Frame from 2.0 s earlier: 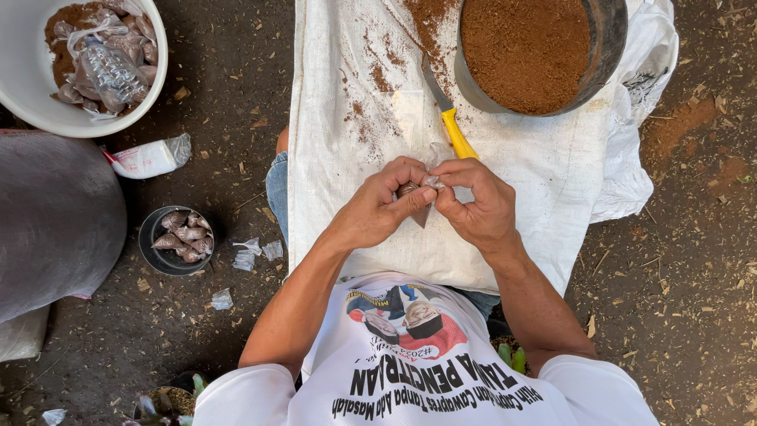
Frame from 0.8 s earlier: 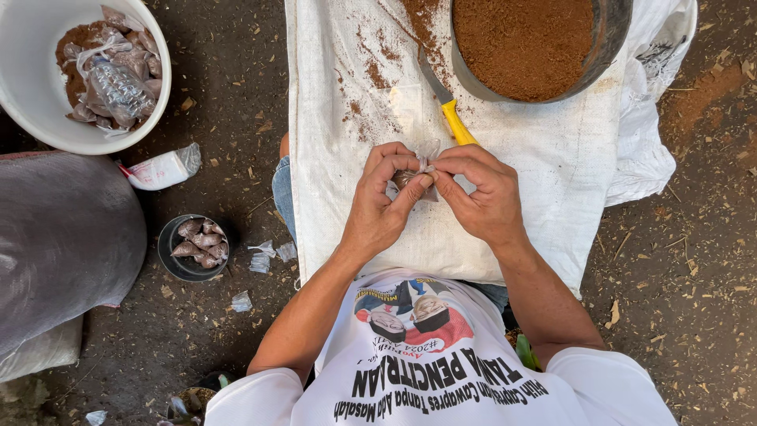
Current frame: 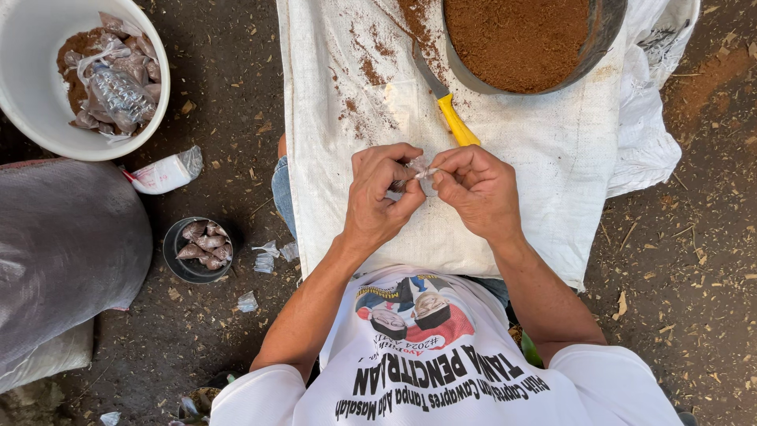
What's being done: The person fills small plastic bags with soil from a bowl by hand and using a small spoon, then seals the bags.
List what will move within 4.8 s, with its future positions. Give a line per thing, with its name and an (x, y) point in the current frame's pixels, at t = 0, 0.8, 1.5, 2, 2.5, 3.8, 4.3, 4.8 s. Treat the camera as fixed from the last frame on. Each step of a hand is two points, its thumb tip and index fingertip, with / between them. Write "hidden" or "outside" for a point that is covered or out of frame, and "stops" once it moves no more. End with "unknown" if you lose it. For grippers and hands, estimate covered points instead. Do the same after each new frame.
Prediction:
small clear plastic bag with soil: (412, 176) (407, 177) (407, 182) (405, 203) (412, 203) (442, 221) (433, 221) (422, 194)
left hand: (417, 182)/(406, 182) (417, 178)/(407, 172) (415, 183)/(404, 175) (408, 166)/(413, 174) (420, 174)/(422, 177) (452, 202)/(455, 230) (439, 203)/(447, 222) (424, 186)/(432, 201)
right hand: (437, 178)/(442, 174) (437, 177)/(448, 159) (436, 188)/(426, 166) (429, 171)/(434, 163) (441, 141)/(444, 133) (535, 45)/(539, 43) (506, 72)/(523, 55) (527, 109)/(515, 101)

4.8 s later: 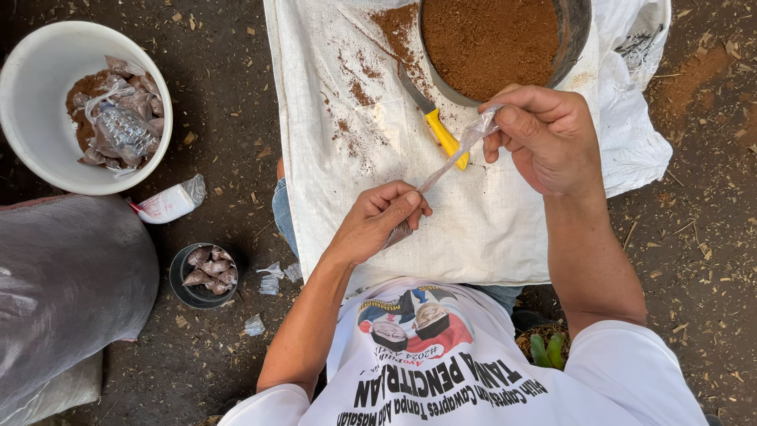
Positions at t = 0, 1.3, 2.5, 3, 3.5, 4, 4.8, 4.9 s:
small clear plastic bag with soil: (414, 204) (421, 162) (410, 171) (411, 171) (410, 171) (406, 179) (402, 195) (402, 182)
left hand: (416, 196)/(426, 210) (410, 390)/(418, 385) (406, 422)/(403, 401) (401, 421)/(414, 403) outside outside outside outside
right hand: (505, 117)/(493, 110) (484, 152)/(487, 138) (475, 172)/(474, 159) (475, 171)/(473, 157) (471, 177)/(468, 164) (452, 184)/(452, 172) (433, 190)/(433, 179) (443, 179)/(442, 168)

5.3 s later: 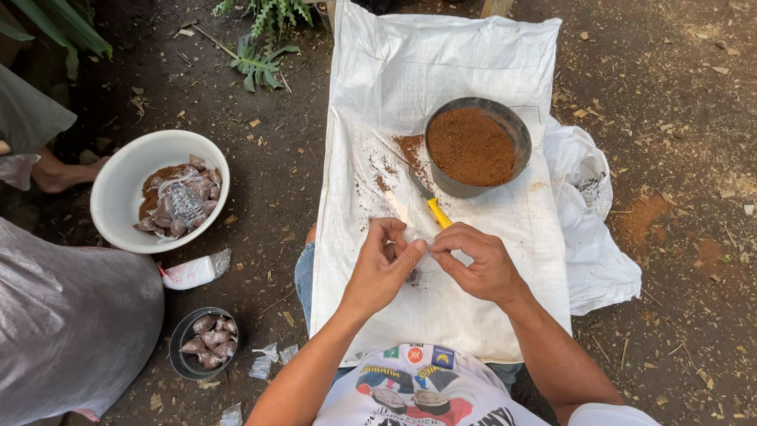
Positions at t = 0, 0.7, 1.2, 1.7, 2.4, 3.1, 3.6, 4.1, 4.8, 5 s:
small clear plastic bag with soil: (413, 252) (419, 248) (422, 245) (423, 240) (423, 229) (416, 205) (406, 160) (427, 152) (447, 150) (441, 153)
left hand: (421, 245)/(406, 230) (415, 252)/(413, 246) (415, 246)/(412, 242) (425, 244)/(417, 236) (436, 243)/(427, 239) (419, 187)/(410, 194) (394, 156)/(393, 163) (420, 144)/(423, 145) (440, 140)/(445, 144) (438, 136)/(444, 141)
right hand: (438, 254)/(437, 247) (429, 246)/(429, 237) (439, 233)/(438, 232) (436, 220)/(442, 223) (427, 225)/(429, 204) (425, 185)/(430, 162) (473, 136)/(476, 123) (450, 179)/(454, 165) (495, 71)/(477, 90) (492, 70)/(473, 90)

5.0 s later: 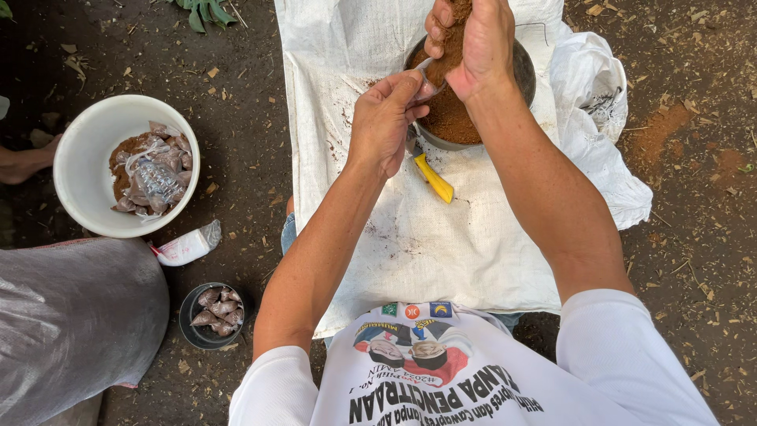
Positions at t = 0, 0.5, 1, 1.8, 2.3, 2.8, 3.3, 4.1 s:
small clear plastic bag with soil: (421, 95) (416, 98) (416, 94) (403, 105) (392, 99) (401, 87) (394, 97) (391, 137)
left hand: (415, 74)/(424, 77) (412, 70)/(420, 74) (403, 71)/(414, 75) (403, 78)/(401, 76) (391, 71)/(381, 48) (405, 103)/(404, 82) (394, 111)/(394, 101) (386, 131)/(403, 128)
right hand: outside/(455, 2) outside/(463, 8) (437, 62)/(422, 61) (406, 87)/(397, 78) (401, 76)/(396, 72) (405, 62)/(393, 46) (395, 88)/(403, 70) (408, 110)/(409, 96)

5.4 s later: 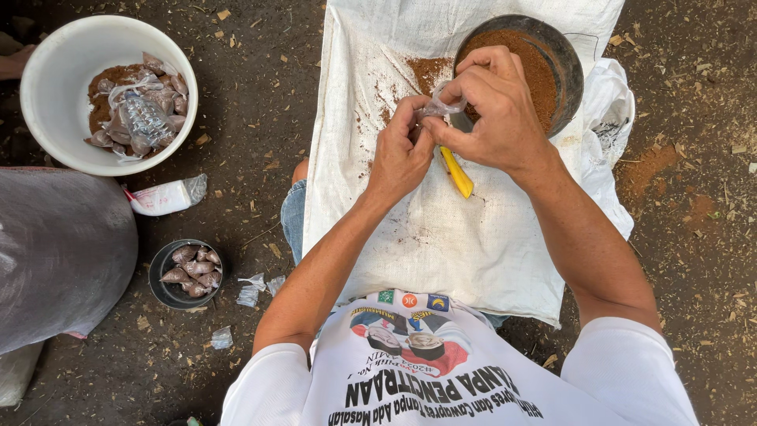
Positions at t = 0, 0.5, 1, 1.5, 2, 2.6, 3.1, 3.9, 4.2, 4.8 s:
small clear plastic bag with soil: (435, 109) (434, 107) (432, 117) (431, 123) (437, 119) (440, 118) (438, 126) (435, 134) (438, 131) (450, 145)
left hand: (438, 120)/(436, 105) (428, 118)/(425, 121) (437, 127)/(444, 118) (421, 117)/(440, 119) (436, 141)/(431, 99) (421, 145)/(434, 111) (415, 155)/(444, 133) (437, 155)/(445, 130) (428, 137)/(444, 121) (441, 142)/(459, 126)
right hand: (441, 119)/(449, 102) (458, 93)/(468, 84) (452, 124)/(459, 107) (452, 133)/(463, 83) (463, 101)/(477, 71) (463, 95)/(473, 64) (460, 100)/(461, 75) (440, 125)/(433, 100) (438, 149)/(439, 102) (451, 169)/(468, 164)

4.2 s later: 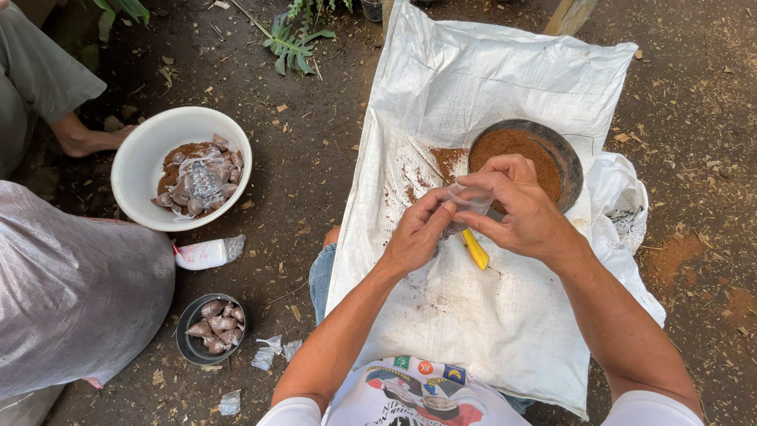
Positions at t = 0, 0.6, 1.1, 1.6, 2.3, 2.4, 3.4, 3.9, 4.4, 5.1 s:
small clear plastic bag with soil: (460, 204) (471, 215) (472, 217) (477, 231) (437, 241) (435, 243) (471, 207) (449, 201) (453, 201) (464, 202)
left hand: (452, 208)/(465, 196) (463, 212)/(478, 201) (461, 216)/(473, 209) (472, 226)/(486, 218) (477, 237)/(489, 232) (476, 239)/(487, 236) (471, 235)/(471, 211) (463, 223)/(459, 224) (469, 224)/(465, 225) (475, 230)/(471, 226)
right hand: (460, 217)/(462, 181) (471, 235)/(486, 232) (464, 241)/(468, 223) (465, 252)/(468, 241) (473, 264)/(474, 248) (470, 261)/(469, 253) (479, 220)/(475, 211) (513, 165)/(513, 157) (484, 201)/(487, 184) (544, 99)/(527, 121)

